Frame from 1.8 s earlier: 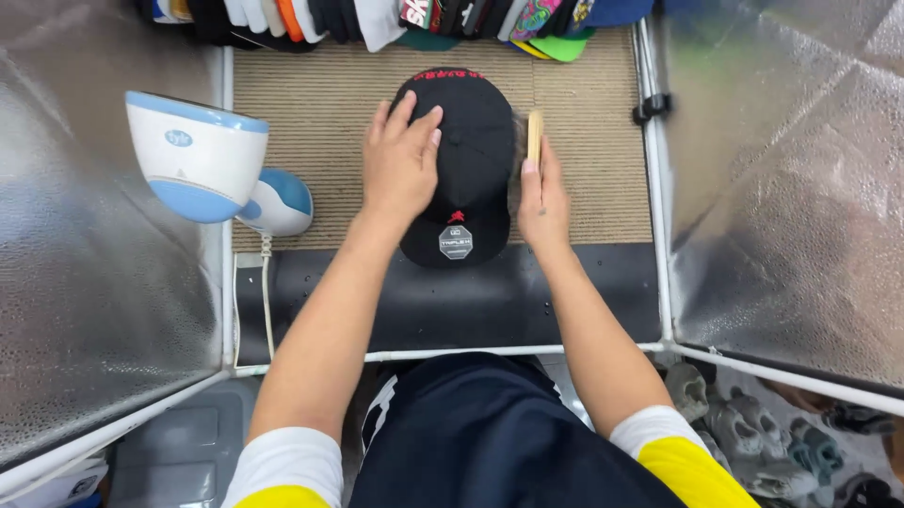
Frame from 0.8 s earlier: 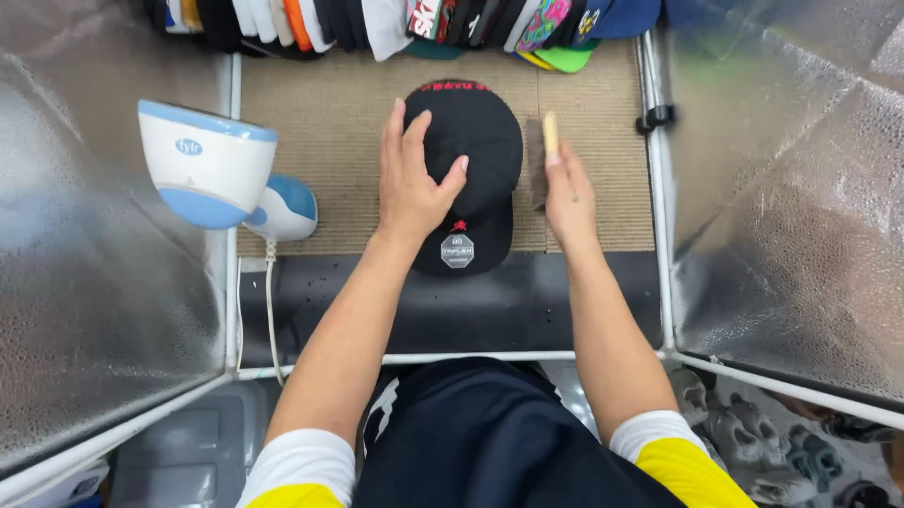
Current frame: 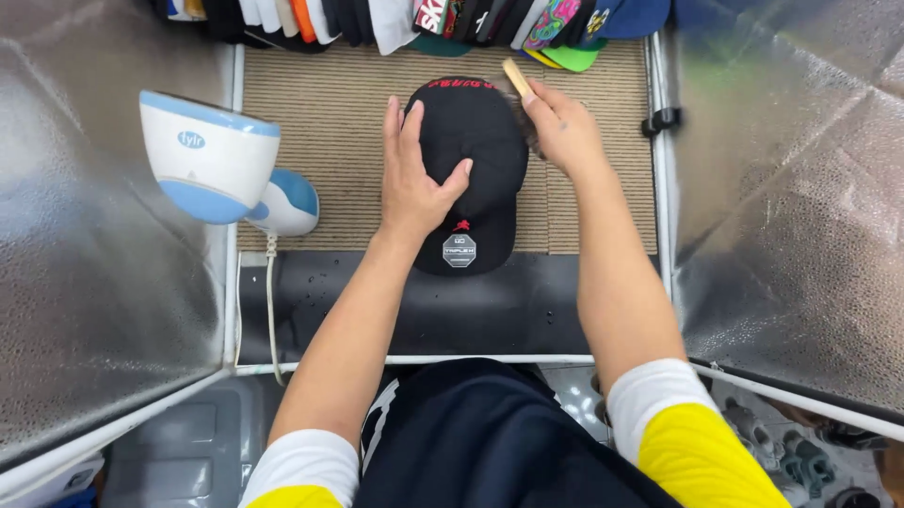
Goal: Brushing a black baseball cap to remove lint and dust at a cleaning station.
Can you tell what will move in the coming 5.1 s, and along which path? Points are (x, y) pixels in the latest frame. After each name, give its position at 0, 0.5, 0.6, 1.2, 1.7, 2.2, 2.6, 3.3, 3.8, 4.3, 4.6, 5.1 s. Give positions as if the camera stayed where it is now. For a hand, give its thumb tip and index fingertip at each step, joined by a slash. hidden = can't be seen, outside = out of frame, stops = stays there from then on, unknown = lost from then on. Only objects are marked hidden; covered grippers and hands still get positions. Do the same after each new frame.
wooden bristle brush: (520, 93) (511, 104) (525, 132) (551, 114) (483, 103) (435, 58) (505, 120) (386, 145) (378, 169) (389, 184) (386, 154) (390, 121)
left hand: (466, 163)/(418, 105) (466, 161)/(416, 105) (468, 162)/(418, 106) (483, 145)/(448, 98) (478, 141)/(491, 103) (451, 70)/(430, 66) (501, 153)/(517, 129) (390, 152)/(379, 143) (385, 178)/(369, 167) (391, 188)/(382, 190) (392, 167)/(375, 154) (390, 117)/(381, 136)
right hand: (528, 97)/(527, 82) (527, 112)/(531, 85) (527, 135)/(519, 137) (524, 143)/(575, 124) (461, 188)/(473, 158) (457, 186)/(474, 166) (457, 189)/(485, 175) (454, 185)/(476, 166) (453, 185)/(475, 165) (460, 181)/(473, 164) stops

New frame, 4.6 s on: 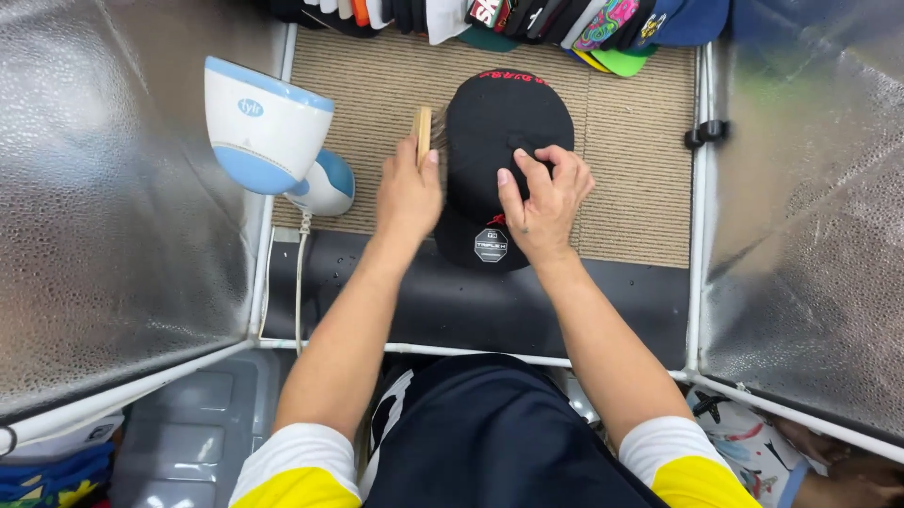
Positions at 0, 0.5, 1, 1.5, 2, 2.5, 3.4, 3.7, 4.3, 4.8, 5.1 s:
wooden bristle brush: (427, 141) (432, 110) (482, 57) (449, 126) (419, 190) (469, 171) (445, 194) (473, 240) (465, 270) (426, 227) (468, 251)
left hand: (432, 155)/(416, 141) (433, 106)/(421, 124) (488, 57)/(466, 60) (459, 86)/(434, 86) (419, 198)/(405, 179) (482, 210)/(461, 170) (461, 220)/(424, 192) (464, 270)/(463, 241) (451, 289)/(469, 265) (418, 250)/(422, 224) (447, 264)/(468, 249)
right hand: (501, 173)/(517, 156) (506, 171)/(518, 157) (506, 172)/(519, 156) (512, 168)/(520, 155) (525, 98)/(540, 114) (521, 95)/(513, 75) stops

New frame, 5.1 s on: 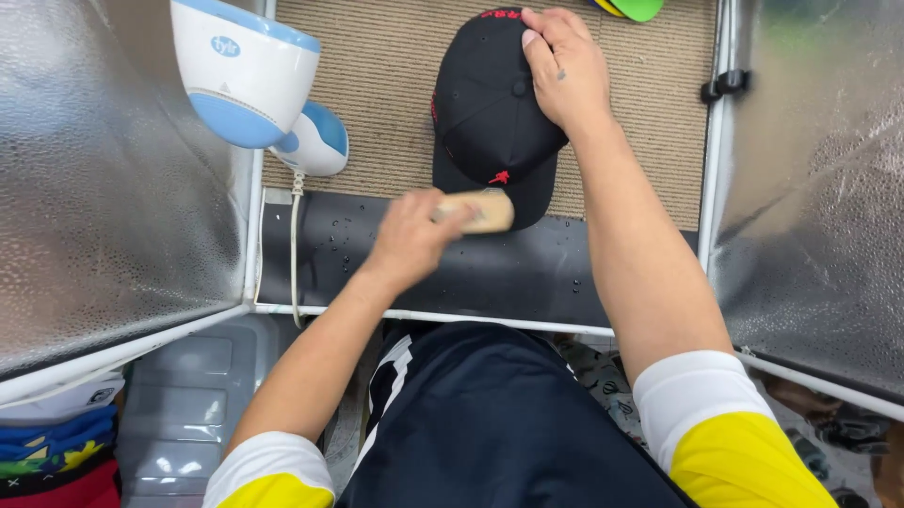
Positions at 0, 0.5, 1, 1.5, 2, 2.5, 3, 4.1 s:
wooden bristle brush: (472, 213) (424, 169) (515, 138) (481, 94) (438, 76) (476, 13) (442, 20) (450, 4)
left hand: (449, 227)/(472, 211) (427, 205)/(403, 176) (509, 178)/(490, 151) (486, 141)/(468, 98) (445, 106)/(423, 77) (481, 44)/(469, 0) (440, 12)/(431, 24) (459, 27)/outside
right hand: (531, 34)/(522, 13) (533, 36)/(523, 15) (531, 42)/(524, 21) (541, 34)/(535, 15) (550, 33)/(543, 16) (591, 57)/(585, 41) (538, 111)/(548, 103) (539, 112)/(545, 107)

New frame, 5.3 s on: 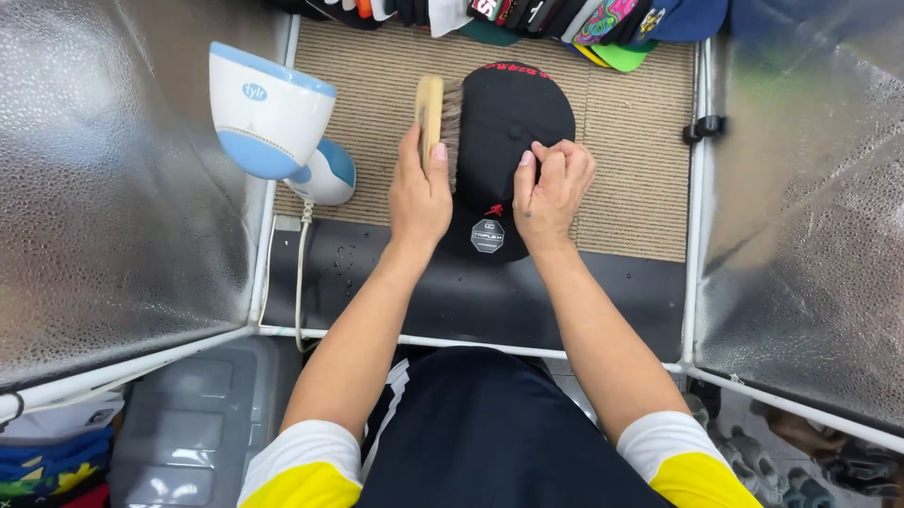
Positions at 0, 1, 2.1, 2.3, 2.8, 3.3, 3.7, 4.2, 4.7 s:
wooden bristle brush: (435, 124) (515, 123) (516, 95) (580, 108) (549, 116) (549, 64) (520, 89) (583, 164) (577, 178)
left hand: (439, 145)/(417, 123) (536, 229)/(518, 172) (501, 135)/(493, 116) (496, 128)/(491, 109) (510, 109)/(478, 75) (515, 159)/(473, 111) (516, 159)/(469, 119) (516, 156)/(468, 128) (502, 95)/(503, 70)
right hand: (529, 155)/(535, 152) (505, 152)/(525, 119) (517, 128)/(523, 91) (588, 109)/(589, 93) (546, 152)/(565, 108) (552, 69)/(550, 66) (527, 119)/(534, 82) (585, 159)/(599, 145) (575, 186)/(589, 171)

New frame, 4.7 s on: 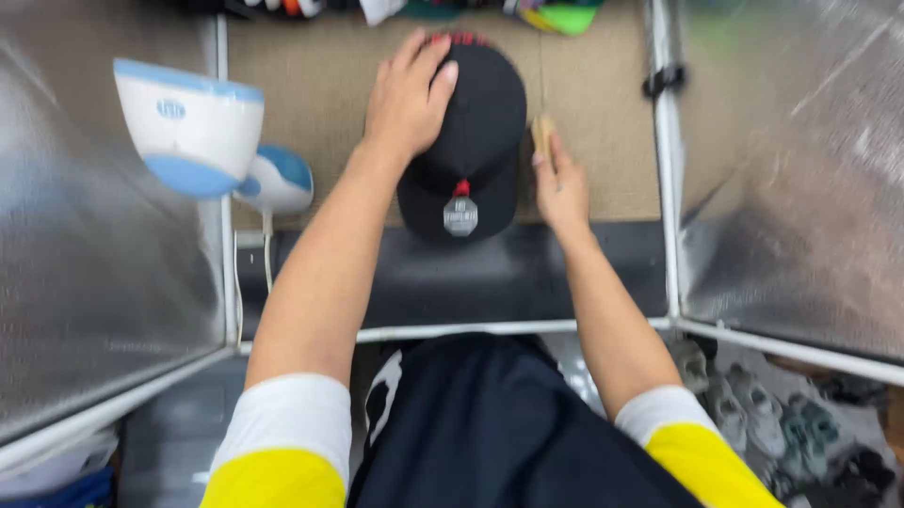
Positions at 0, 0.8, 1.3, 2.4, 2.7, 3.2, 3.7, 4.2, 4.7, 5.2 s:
wooden bristle brush: (541, 145) (476, 235) (556, 188) (501, 221) (534, 188) (561, 151) (489, 212) (556, 126) (494, 183) (534, 138)
right hand: (540, 154)/(553, 136) (484, 267)/(488, 235) (549, 209)/(572, 183) (508, 245)/(519, 212) (554, 207)/(550, 176) (596, 164)/(582, 137) (508, 200)/(500, 197) (563, 153)/(584, 124) (500, 213)/(514, 171) (533, 147)/(553, 142)

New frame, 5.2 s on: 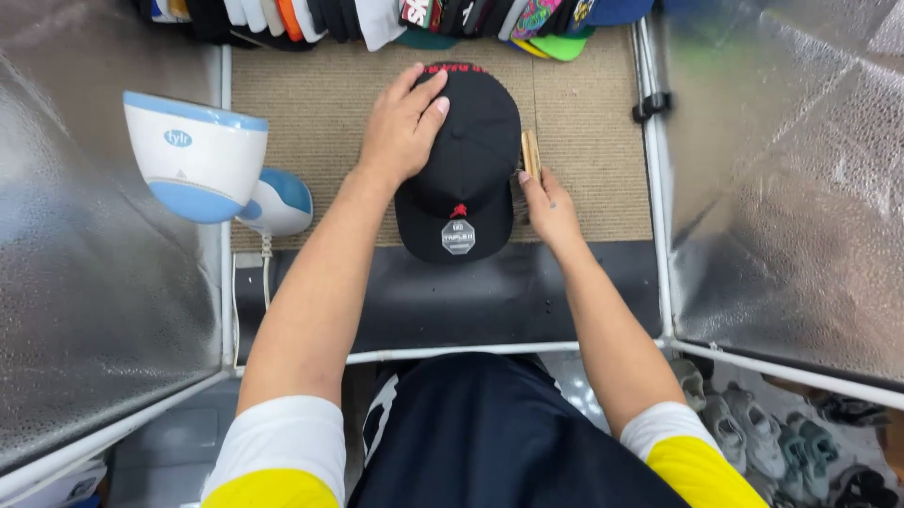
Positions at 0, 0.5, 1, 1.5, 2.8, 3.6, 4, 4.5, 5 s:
wooden bristle brush: (527, 164) (477, 140) (488, 151) (479, 137) (523, 125) (510, 99) (528, 167) (478, 120) (419, 87)
left hand: (441, 101)/(442, 75) (445, 102)/(446, 76) (445, 106)/(444, 75) (442, 108)/(436, 71) (428, 101)/(397, 87) (478, 179)/(437, 130) (476, 179)/(435, 134) (506, 155)/(443, 88) (419, 112)/(415, 70)
right hand: (526, 173)/(545, 168) (479, 185)/(491, 129) (489, 187)/(507, 136) (479, 177)/(490, 126) (525, 117)/(523, 116) (520, 104)/(520, 103) (535, 177)/(550, 149) (457, 170)/(502, 120) (451, 202)/(454, 177)

